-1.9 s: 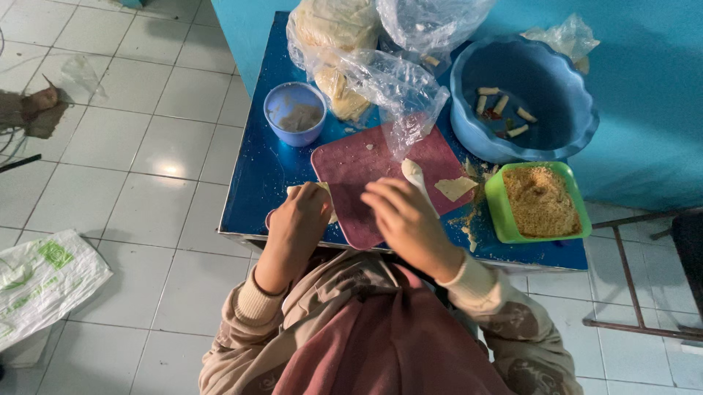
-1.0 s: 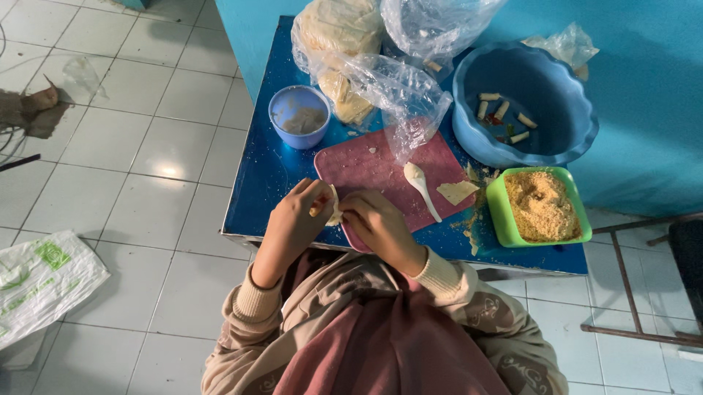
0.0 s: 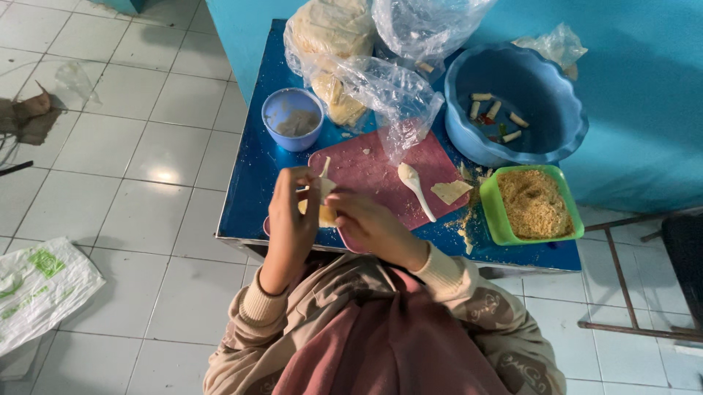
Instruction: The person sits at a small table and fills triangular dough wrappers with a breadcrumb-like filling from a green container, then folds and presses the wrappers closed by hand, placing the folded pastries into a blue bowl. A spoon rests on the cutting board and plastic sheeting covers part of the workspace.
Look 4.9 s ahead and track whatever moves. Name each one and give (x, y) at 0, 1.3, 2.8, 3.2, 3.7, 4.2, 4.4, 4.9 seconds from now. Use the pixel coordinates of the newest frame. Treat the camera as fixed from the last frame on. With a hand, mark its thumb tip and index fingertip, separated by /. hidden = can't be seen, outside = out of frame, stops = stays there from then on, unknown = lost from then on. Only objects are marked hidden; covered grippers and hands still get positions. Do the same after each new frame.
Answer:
triangular dough wrapper: (324, 184) (368, 202) (391, 195) (390, 199) (395, 208) stops
left hand: (316, 186)/(312, 175) (356, 199)/(350, 183) (374, 205)/(368, 195) (373, 204)/(370, 191) (376, 216)/(369, 201) stops
right hand: (335, 220)/(327, 198) (387, 191)/(387, 189) (424, 186)/(417, 179) (410, 196)/(409, 187) (416, 195)/(423, 178) (439, 199)/(423, 178) (433, 202)/(405, 187) (415, 199)/(395, 182)

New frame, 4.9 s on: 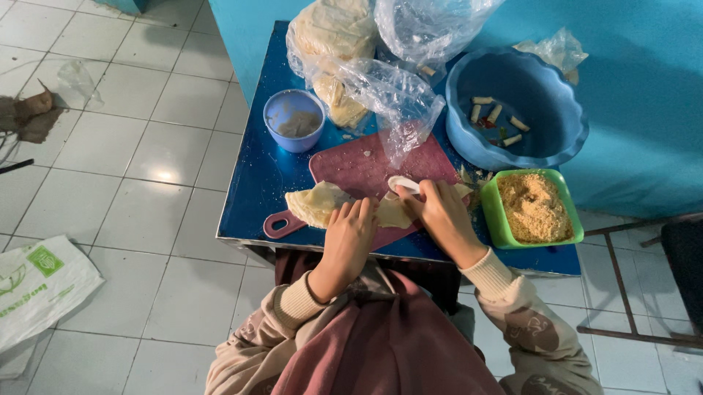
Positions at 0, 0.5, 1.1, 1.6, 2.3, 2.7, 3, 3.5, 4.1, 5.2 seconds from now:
white plastic spoon: (410, 187) (406, 189) (400, 186) (407, 182) (420, 177) stops
left hand: (376, 220)/(374, 205) (375, 221)/(374, 206) (374, 221)/(374, 207) (373, 220)/(373, 206) (366, 221)/(370, 209) (362, 222)/(369, 209) (366, 221)/(373, 207) (362, 220)/(368, 211) (374, 221)/(366, 202) (385, 219)/(384, 206)
right hand: (415, 201)/(395, 184) (402, 201)/(413, 193) (406, 202)/(398, 185) (407, 197)/(410, 193) (444, 196)/(448, 196) (501, 199)/(502, 187) (505, 194)/(506, 190) (479, 187)/(481, 191) (392, 223)/(392, 210) (407, 210)/(411, 203)

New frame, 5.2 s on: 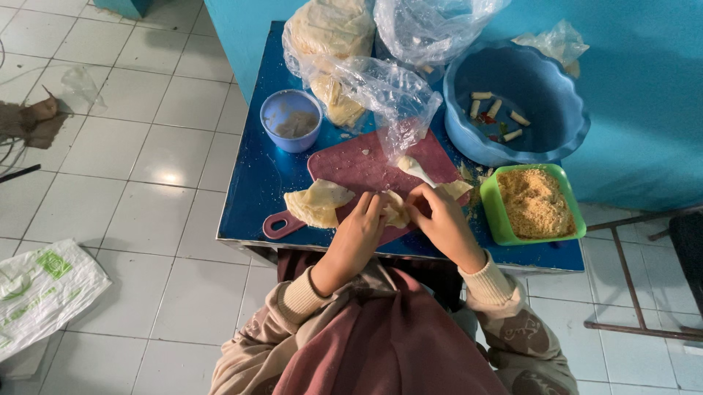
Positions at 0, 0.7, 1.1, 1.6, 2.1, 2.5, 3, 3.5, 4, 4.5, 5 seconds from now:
triangular dough wrapper: (393, 210) (390, 206) (390, 202) (391, 205) (388, 200) (390, 199) (388, 195) (387, 195) (385, 194) (383, 191) (410, 203)
left hand: (386, 218)/(385, 204) (385, 224)/(385, 214) (383, 210)/(377, 207) (388, 205)/(387, 196) (384, 209)/(380, 190) (385, 211)/(385, 195) (380, 215)/(384, 197) (376, 207)/(377, 177) (373, 209)/(378, 183) (354, 205)/(360, 189) (338, 209)/(334, 191)
right hand: (408, 208)/(412, 201) (401, 221)/(396, 211) (396, 223)/(396, 211) (397, 210)/(401, 200) (399, 216)/(393, 205) (404, 213)/(398, 200) (400, 207)/(397, 196) (388, 216)/(388, 185) (391, 200)/(389, 176) (390, 200)/(384, 182) (419, 206)/(414, 197)

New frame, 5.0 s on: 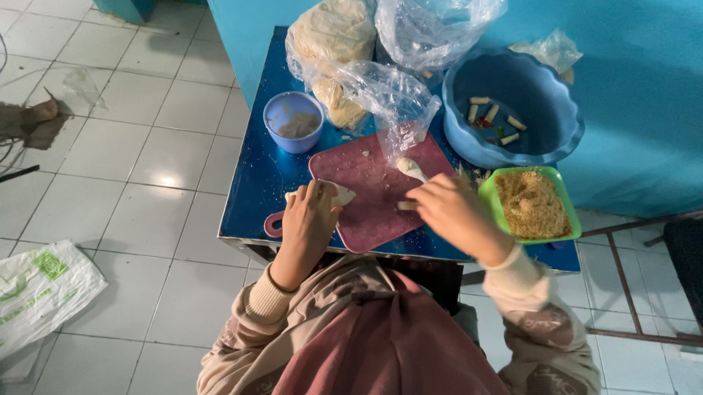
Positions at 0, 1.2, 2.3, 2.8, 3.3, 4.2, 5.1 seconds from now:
white plastic spoon: (416, 172) (410, 183) (396, 190) (389, 188) (393, 195) (420, 181) (420, 181)
triangular dough wrapper: (409, 205) (499, 138) stops
triangular dough wrapper: (338, 194) (385, 207) (383, 208) (376, 205) (377, 206) (387, 209) (382, 211)
left hand: (338, 211)/(334, 192) (380, 228)/(384, 218) (383, 228)/(388, 215) (383, 230)/(388, 216) (385, 231)/(389, 216) (371, 234)/(384, 216) (362, 215)/(359, 205)
right hand: (418, 208)/(413, 199) (423, 188)/(421, 184) (407, 204)/(395, 192) (399, 205)/(390, 193) (402, 207)/(397, 199) (450, 206)/(443, 196) (498, 195)/(502, 192)

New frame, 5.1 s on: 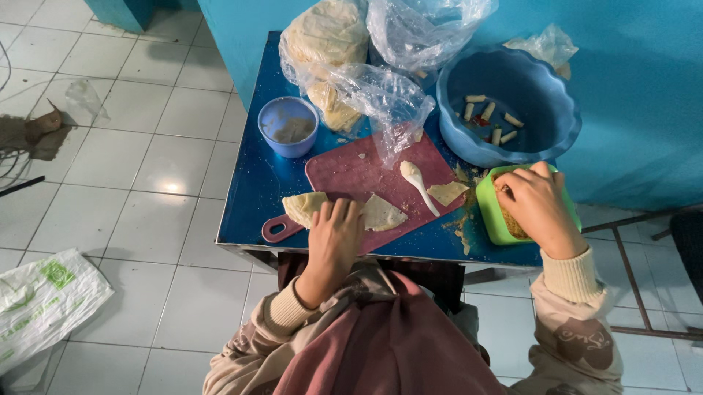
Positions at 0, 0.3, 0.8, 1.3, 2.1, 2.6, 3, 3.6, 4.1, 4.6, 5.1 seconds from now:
left hand: (361, 217)/(358, 207) (361, 221)/(350, 214) (364, 226)/(348, 212) (367, 223)/(355, 216) (375, 218)/(369, 208) (377, 222)/(368, 210) (378, 223)/(373, 201) (380, 226)/(372, 205) (373, 228)/(374, 212) (371, 221)/(372, 210) (375, 213)/(369, 204)
right hand: (498, 193)/(501, 190) (511, 184)/(517, 187) (377, 218)/(378, 209) (379, 220)/(382, 211) (396, 216)/(401, 208) (390, 226)/(391, 209) (390, 221)/(394, 199) (388, 229)/(390, 203) (390, 232)/(384, 215) (386, 232)/(384, 216) (383, 216)/(387, 204)

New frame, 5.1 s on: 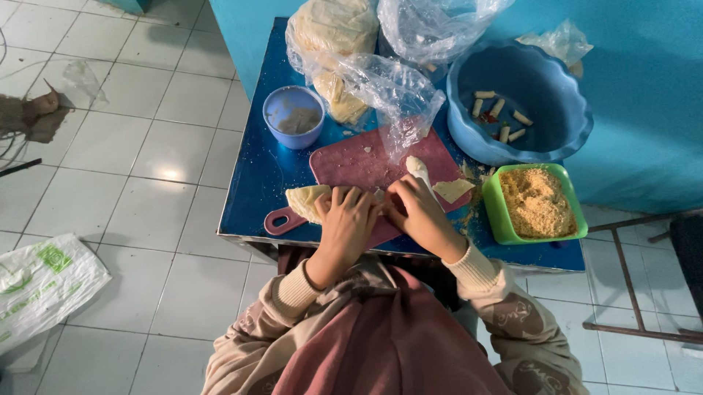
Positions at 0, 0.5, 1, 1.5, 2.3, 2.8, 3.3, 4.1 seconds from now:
triangular dough wrapper: (380, 201) (381, 200) (383, 197) (381, 195) (377, 192) (526, 109) (513, 130) (513, 130)
triangular dough wrapper: hidden hidden hidden hidden (328, 200) (331, 208) (343, 203) (385, 206)
left hand: (378, 207)/(372, 198) (373, 218)/(376, 193) (371, 215)/(378, 197) (366, 207)/(369, 179) (336, 206)/(329, 204) (329, 200)/(328, 195) (335, 189)/(331, 185) (355, 204)/(353, 199)
right hand: (385, 211)/(391, 199) (388, 216)/(386, 204) (390, 210)/(389, 196) (382, 214)/(378, 189) (381, 198)/(377, 187) (501, 155)/(517, 120) (351, 226)/(348, 202) (399, 197)/(392, 191)

